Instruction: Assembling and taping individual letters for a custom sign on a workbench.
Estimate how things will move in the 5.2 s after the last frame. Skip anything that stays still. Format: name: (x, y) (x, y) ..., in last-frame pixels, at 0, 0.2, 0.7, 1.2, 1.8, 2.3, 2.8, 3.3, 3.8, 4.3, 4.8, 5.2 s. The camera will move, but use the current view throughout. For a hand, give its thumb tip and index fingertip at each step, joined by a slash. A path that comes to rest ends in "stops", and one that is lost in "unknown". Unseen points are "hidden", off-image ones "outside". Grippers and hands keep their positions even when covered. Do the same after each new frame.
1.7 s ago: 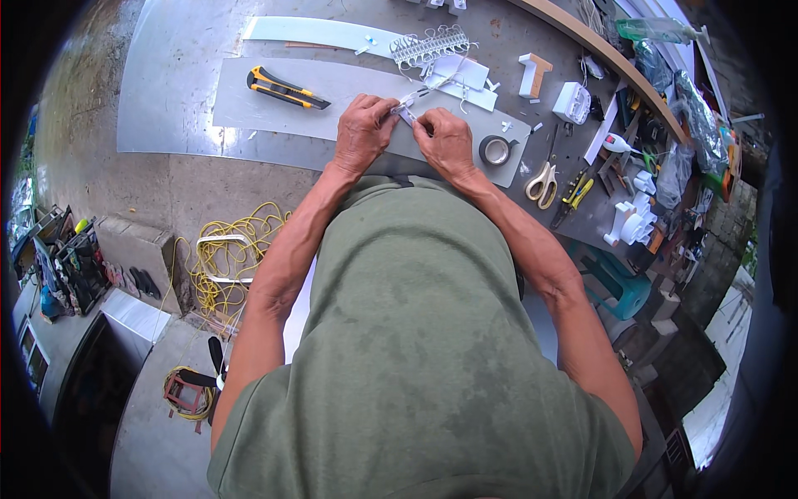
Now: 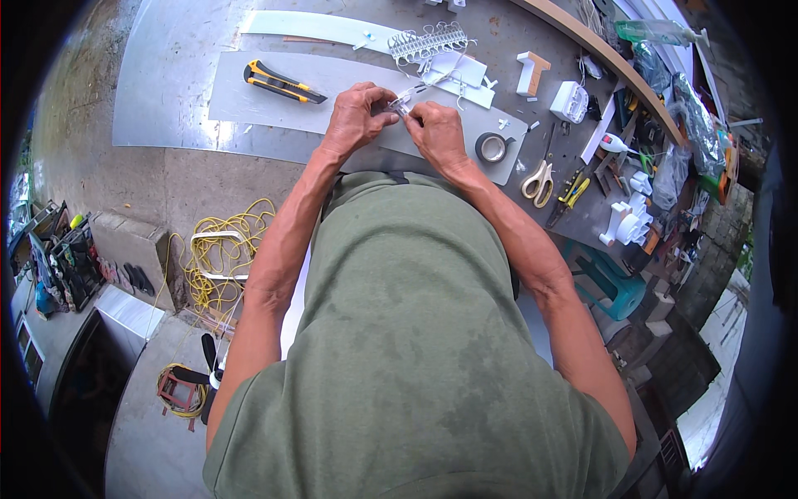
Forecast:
left hand: (395, 113)/(394, 98) (400, 107)/(393, 97) (400, 107)/(393, 97) (400, 107)/(393, 98) (399, 107)/(393, 98) (398, 102)/(395, 93) (397, 111)/(396, 96) (396, 109)/(391, 98) (402, 125)/(393, 131) (405, 129)/(407, 139) stops
right hand: (406, 118)/(413, 119) (406, 117)/(413, 119) (413, 132)/(416, 118) (412, 130)/(414, 111) (408, 130)/(406, 121) (423, 124)/(417, 111) (409, 136)/(409, 123) (426, 112)/(424, 113) (431, 133)/(427, 126) (426, 156)/(421, 146) (415, 148)/(418, 135) (403, 140)/(409, 142)

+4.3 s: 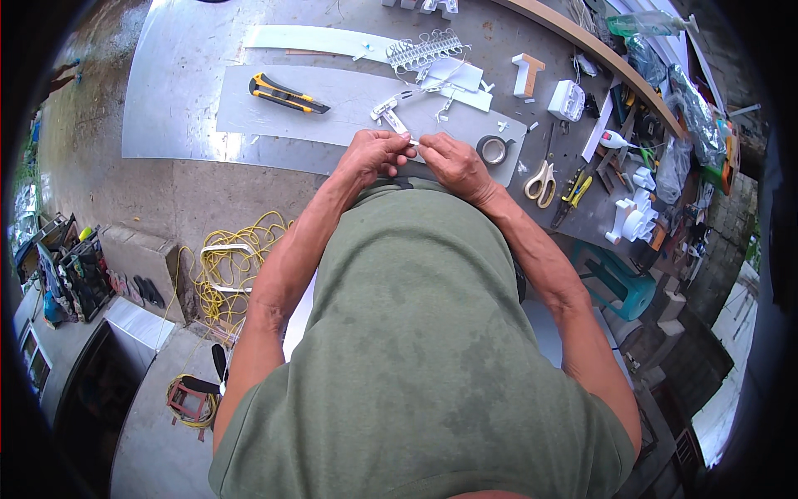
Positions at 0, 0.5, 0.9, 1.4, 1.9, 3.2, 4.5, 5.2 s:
left hand: (407, 136)/(410, 146) (408, 136)/(411, 143) (407, 139)/(408, 143) (406, 144)/(407, 146) (408, 143)/(409, 143) (419, 138)/(420, 139) (412, 130)/(410, 132) (391, 123)/(395, 111)
right hand: (429, 161)/(424, 152) (417, 154)/(420, 141) (406, 147)/(412, 149) (411, 149)/(412, 154) (413, 145)/(415, 152) (430, 133)/(436, 136) (427, 148)/(431, 140) (424, 130)/(427, 125)

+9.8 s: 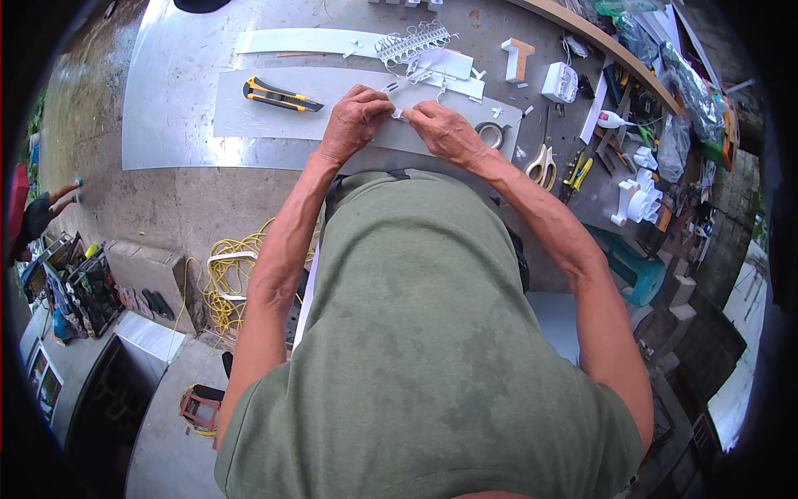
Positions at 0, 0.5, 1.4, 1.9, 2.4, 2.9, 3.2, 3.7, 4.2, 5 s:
left hand: (386, 114)/(392, 106) (391, 115)/(394, 105) (396, 118)/(397, 108) (397, 119)/(398, 111) (395, 119)/(396, 111) (394, 116)/(396, 109) (393, 117)/(394, 108) (392, 118)/(393, 108) (385, 116)/(384, 96) (376, 124)/(373, 112)
right hand: (420, 131)/(411, 120) (410, 122)/(412, 110) (418, 119)/(403, 113) (408, 118)/(409, 112) (404, 113)/(413, 117) (420, 115)/(406, 108) (419, 119)/(403, 115) (403, 118)/(403, 114) (427, 121)/(424, 104) (396, 116)/(390, 104)

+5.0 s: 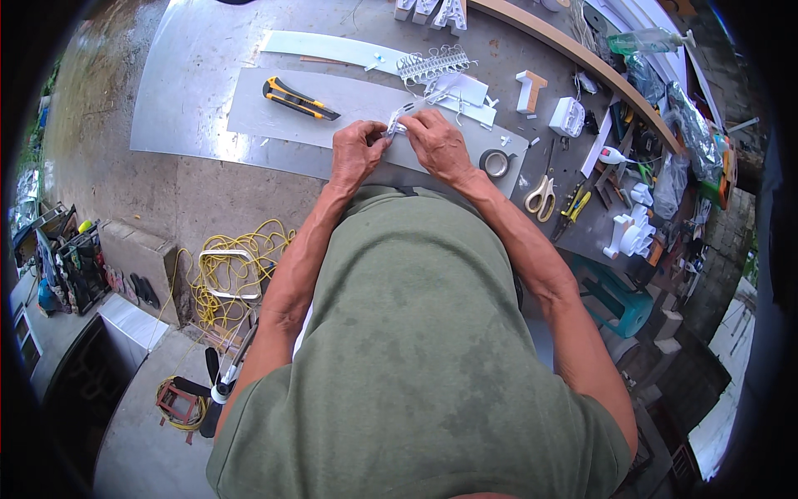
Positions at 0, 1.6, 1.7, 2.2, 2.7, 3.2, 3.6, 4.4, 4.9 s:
white T-shaped letter piece with LED modules: (395, 126) (411, 136) (411, 136) (407, 126) (412, 135) (406, 129) (406, 127) (413, 139) (411, 137)
left hand: (387, 139)/(385, 127) (400, 134)/(395, 128) stops
right hand: (408, 134)/(404, 122) (411, 132)/(409, 128) (411, 132)/(409, 128) (410, 131)/(407, 117) (418, 131)/(418, 128) (408, 137)/(410, 128) (409, 132)/(418, 130) (424, 134)/(415, 129) (410, 128)/(416, 126)

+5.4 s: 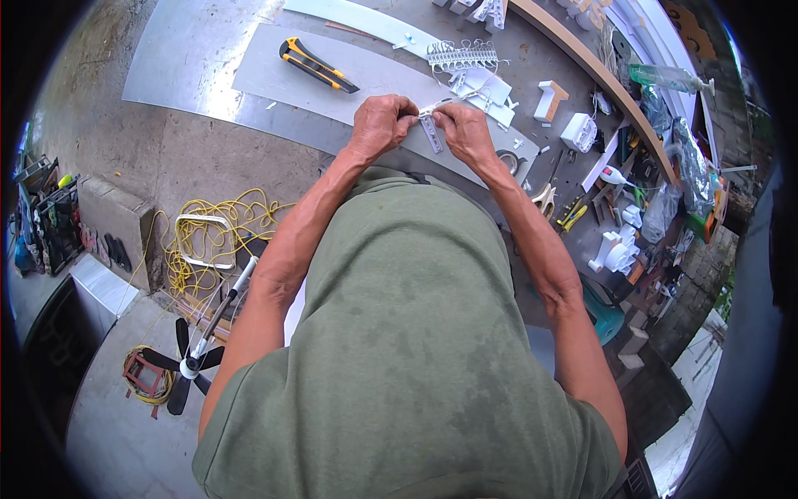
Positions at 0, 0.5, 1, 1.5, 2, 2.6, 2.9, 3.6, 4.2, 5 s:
right hand: (434, 117)/(435, 113) (434, 120)/(429, 110) (435, 118)/(431, 110) (432, 115)/(433, 110) (430, 113)/(431, 111) (430, 120)/(431, 117) (437, 125)/(434, 117) (438, 137)/(435, 129) (451, 133)/(449, 124) (429, 121)/(435, 116)

